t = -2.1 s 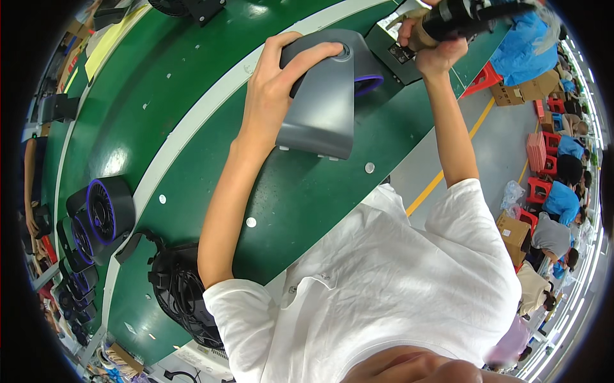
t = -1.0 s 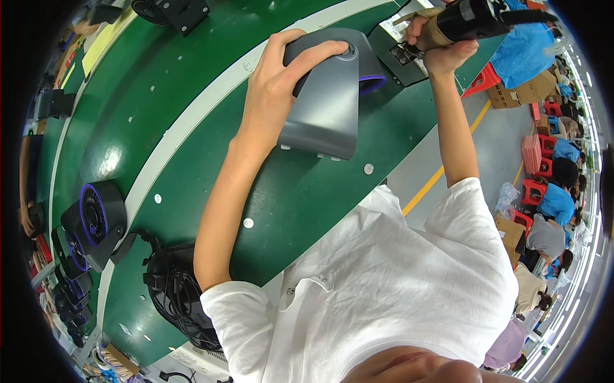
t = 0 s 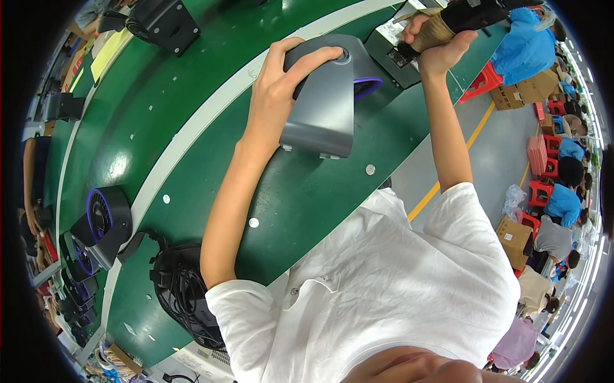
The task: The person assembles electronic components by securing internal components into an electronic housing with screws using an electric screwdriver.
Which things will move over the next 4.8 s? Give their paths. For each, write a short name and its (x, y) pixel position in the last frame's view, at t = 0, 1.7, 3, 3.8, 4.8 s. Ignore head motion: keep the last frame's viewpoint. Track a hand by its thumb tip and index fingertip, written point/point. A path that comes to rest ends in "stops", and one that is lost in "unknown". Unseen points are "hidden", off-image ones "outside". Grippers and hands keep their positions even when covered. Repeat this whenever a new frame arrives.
electric screwdriver: (453, 21) (387, 19) (452, 27) (377, 33) (412, 51)
gray fan with purple ring: (325, 93) (330, 95) (313, 91) (303, 95) (91, 187)
left hand: (315, 81)/(340, 49) (326, 84)/(339, 45) (301, 98)/(343, 115) (297, 101)/(339, 118) (63, 176)/(68, 175)
right hand: (480, 39)/outside outside (524, 20)/outside outside (422, 58)/(391, 30)

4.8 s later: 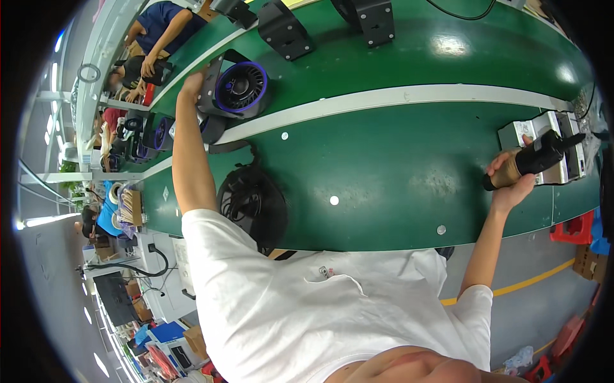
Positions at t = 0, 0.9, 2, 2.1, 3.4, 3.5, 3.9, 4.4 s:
electric screwdriver: (528, 161) (532, 191) (567, 147) (565, 149) (507, 127) (503, 127) (506, 128) (530, 130)
gray fan with purple ring: (235, 86) (266, 94) stops
gray fan with purple ring: (284, 31) (279, 28) (439, 145) (443, 152) (456, 166) (454, 168) (452, 166) (453, 163)
left hand: (206, 59)/(210, 61) (259, 24)/(260, 5) (442, 137)/(460, 111) (445, 148)/(464, 122) (456, 165)/(480, 138) (454, 165)/(479, 138) (454, 161)/(479, 138) (456, 159)/(478, 134)
right hand: (530, 171)/(523, 133) (501, 172)/(534, 163) (550, 123)/(561, 123) (552, 121)/(564, 119) unknown

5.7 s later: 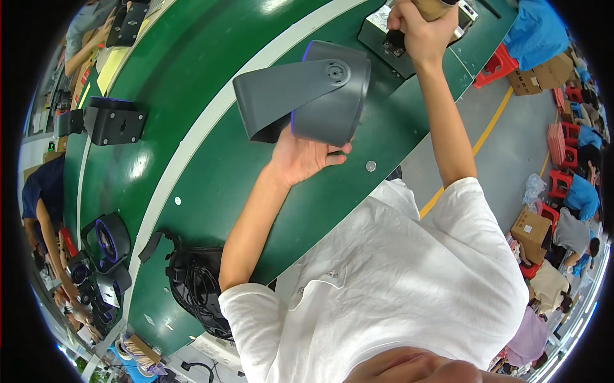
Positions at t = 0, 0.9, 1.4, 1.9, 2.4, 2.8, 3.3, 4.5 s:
electric screwdriver: (424, 11) (413, 16) (463, 16) (388, 34) (418, 41) (414, 41) (464, 54) (456, 3)
gray fan with purple ring: (309, 94) (326, 90) (318, 76) (116, 135) (139, 108) stops
gray fan with purple ring: (115, 122) (115, 122) (115, 122) (115, 122) (115, 122) (83, 204) (82, 184) (359, 102)
left hand: (305, 102)/(348, 114) (312, 96)/(357, 112) (292, 85)/(332, 93) (132, 103)/(123, 96) (92, 140)/(87, 118) (88, 148)/(80, 135) (77, 172)/(72, 166) (339, 110)/(349, 67)

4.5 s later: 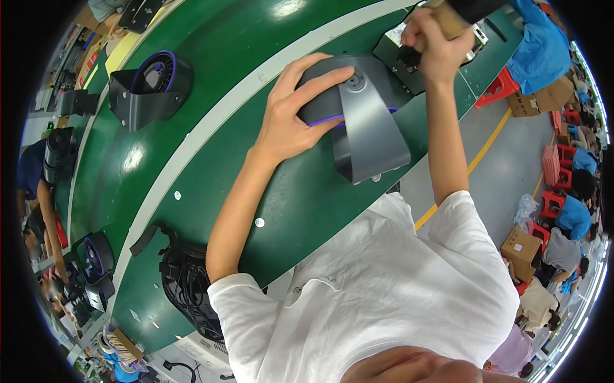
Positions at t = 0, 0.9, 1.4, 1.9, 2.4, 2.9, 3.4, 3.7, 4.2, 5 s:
electric screwdriver: (455, 15) (435, 27) (451, 30) (484, 27) (479, 35) (475, 32) (486, 33) (495, 34) (468, 30) (462, 36)
gray fan with purple ring: (357, 113) (362, 109) (364, 106) (325, 80) (337, 90) (341, 87) (331, 83) stops
right hand: (418, 8)/outside outside outside (446, 10)/outside (431, 17)/outside (428, 16)/outside (440, 16)/(470, 2) (443, 14)/outside (418, 22)/outside (415, 31)/outside

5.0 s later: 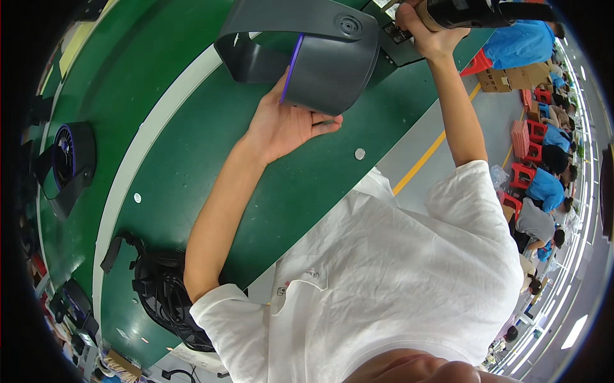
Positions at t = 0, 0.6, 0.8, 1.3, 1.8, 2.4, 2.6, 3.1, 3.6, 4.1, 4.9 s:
electric screwdriver: (456, 11) (468, 9) (477, 11) outside outside outside (474, 26) (427, 48) (408, 52) (431, 60) (459, 10)
gray fan with purple ring: (307, 52) (309, 54) (306, 50) (300, 51) (305, 50) (296, 38) (178, 3) (135, 20) stops
gray fan with purple ring: hidden hidden hidden hidden hidden outside outside outside outside outside (327, 85)
left hand: (285, 65)/(333, 82) (285, 66)/(334, 82) (285, 68)/(332, 84) (283, 71)/(328, 86) (284, 70)/(332, 87) (259, 57)/(297, 64) (138, 24)/(138, 26) unknown
right hand: (404, 1)/outside outside outside unknown

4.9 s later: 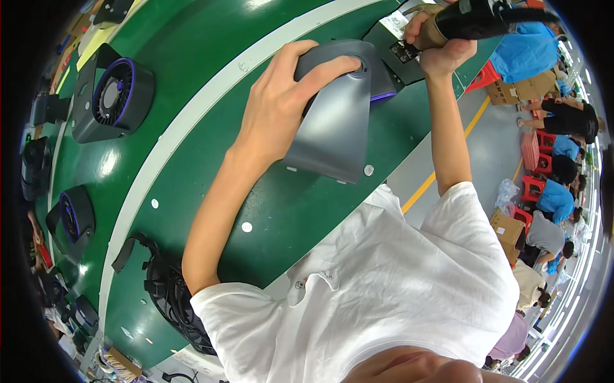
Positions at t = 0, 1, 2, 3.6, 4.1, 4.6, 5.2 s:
electric screwdriver: (459, 22) (465, 15) (480, 21) (484, 16) (486, 23) (482, 28) (525, 38)
left hand: (315, 90)/(354, 62) (318, 87)/(366, 63) (316, 88)/(368, 61) (316, 86)/(366, 60) (313, 85)/(365, 58) (313, 86)/(368, 59) (314, 90)/(365, 63)
right hand: (460, 62)/outside (500, 62)/outside (511, 70)/outside (510, 44)/outside (502, 59)/outside (502, 61)/outside (556, 52)/(523, 11)

